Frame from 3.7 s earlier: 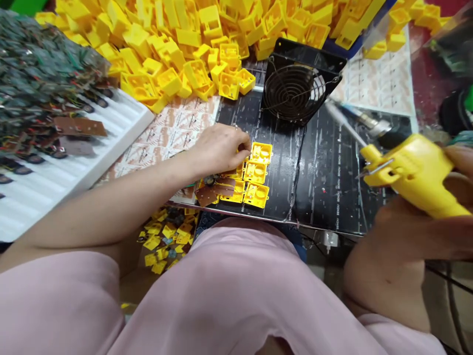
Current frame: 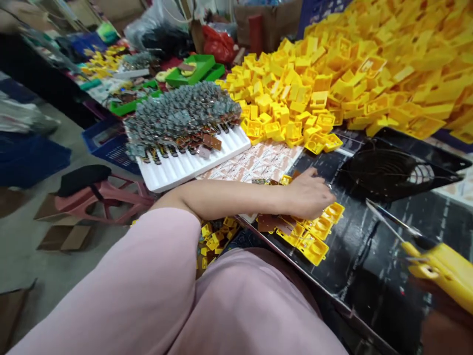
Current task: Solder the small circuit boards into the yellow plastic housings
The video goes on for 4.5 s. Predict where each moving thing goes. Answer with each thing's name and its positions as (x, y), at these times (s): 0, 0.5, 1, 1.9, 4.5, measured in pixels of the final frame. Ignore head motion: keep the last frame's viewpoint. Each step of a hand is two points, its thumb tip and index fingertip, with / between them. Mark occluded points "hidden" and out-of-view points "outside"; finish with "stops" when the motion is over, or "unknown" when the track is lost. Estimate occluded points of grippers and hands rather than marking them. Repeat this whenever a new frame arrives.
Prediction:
yellow soldering gun: hidden hidden hidden (403, 281) (452, 310)
left hand: (320, 204)/(319, 206) (331, 204)/(326, 208) (319, 195)/(318, 199) (319, 192)/(312, 192) (298, 156)/(292, 141)

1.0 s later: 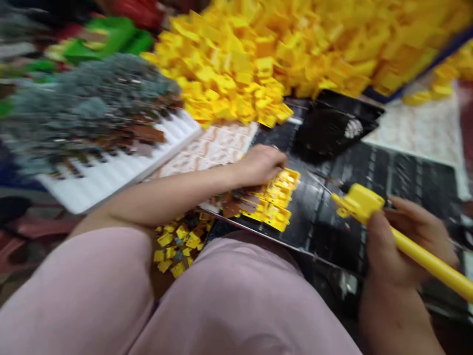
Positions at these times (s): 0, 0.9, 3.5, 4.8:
yellow soldering gun: hidden (346, 225) (378, 236) (308, 189)
left hand: (280, 169)/(281, 173) (279, 166)/(274, 168) (254, 134)/(246, 119) (253, 193)/(249, 168)

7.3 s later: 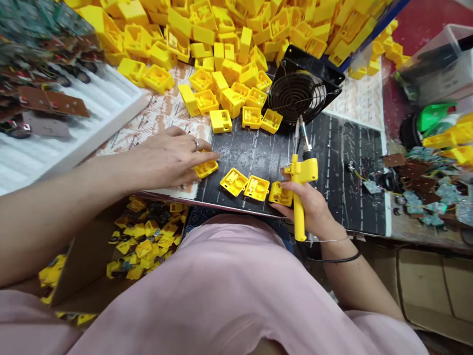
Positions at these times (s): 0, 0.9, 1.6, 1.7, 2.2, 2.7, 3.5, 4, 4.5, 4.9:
yellow soldering gun: (299, 194) (297, 190) (299, 195) (291, 191) (232, 174) (234, 168) (240, 170) (239, 166) (269, 190) (295, 211)
yellow plastic housing: (205, 168) (217, 176) stops
green circuit board with wires: hidden hidden (89, 39) (148, 99) (182, 168) (184, 168) (200, 166) (200, 176) (191, 172) (200, 173)
left hand: (198, 170)/(218, 159) (200, 163)/(208, 142) (80, 24)/(100, 41) (137, 93)/(153, 82) (182, 173)/(181, 170) (189, 169)/(198, 169) (199, 167)/(209, 164) (200, 180)/(204, 183) (197, 170)/(204, 171) (201, 174)/(206, 175)
right hand: (272, 204)/(277, 187) (267, 200)/(273, 181) (275, 189)/(273, 177) (270, 186)/(266, 171) (216, 186)/(210, 173) (202, 176)/(205, 159) (204, 178)/(204, 163) (208, 170)/(214, 159) unknown

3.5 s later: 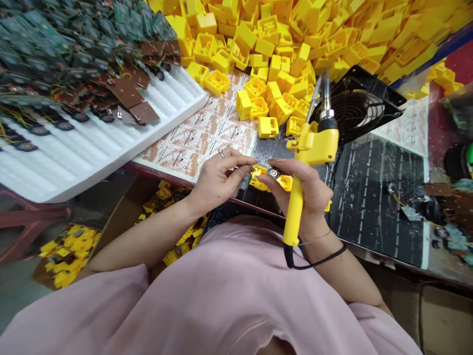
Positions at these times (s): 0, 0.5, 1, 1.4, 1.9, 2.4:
yellow soldering gun: (302, 176) (295, 172) (323, 199) (348, 224) (325, 222) (347, 219)
green circuit board with wires: (255, 166) (254, 176) (234, 170) (240, 172) hidden hidden
left hand: (250, 167)/(257, 165) (254, 179)/(256, 183) (242, 168)/(244, 170) (242, 173)/(243, 174) (240, 174)/(239, 179) (239, 173)/(238, 180)

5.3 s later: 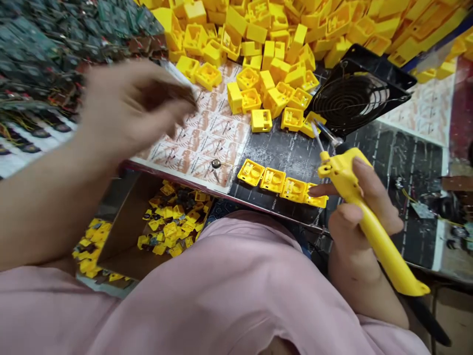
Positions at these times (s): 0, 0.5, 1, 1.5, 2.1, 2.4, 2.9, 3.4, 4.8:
yellow soldering gun: (362, 209) (364, 197) (343, 202) (387, 245) (346, 233) (350, 233) (343, 230) (365, 226) (352, 226)
brown circuit board with wires: (166, 96) (321, 181) (315, 185) hidden hidden hidden hidden hidden hidden
left hand: (220, 129)/(218, 123) (294, 187)/(296, 155) (320, 156)/(307, 165) (254, 176)/(251, 181) (253, 177)/(249, 183) (253, 176)/(250, 181) (253, 175)/(249, 180) (254, 174)/(251, 179) (259, 170)/(255, 173)
right hand: (340, 209)/(356, 167) (312, 184)/(346, 178) (302, 187)/(323, 185) (358, 235)/(376, 209) (314, 222)/(329, 231) (317, 221)/(333, 227) (311, 219)/(328, 227) (333, 211)/(354, 200) (321, 213)/(338, 207)

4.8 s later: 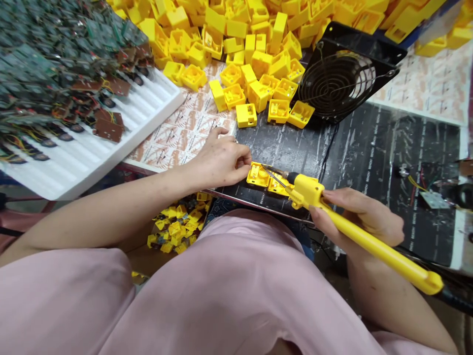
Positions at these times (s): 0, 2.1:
left hand: (245, 165)/(243, 169) (256, 172)/(257, 160)

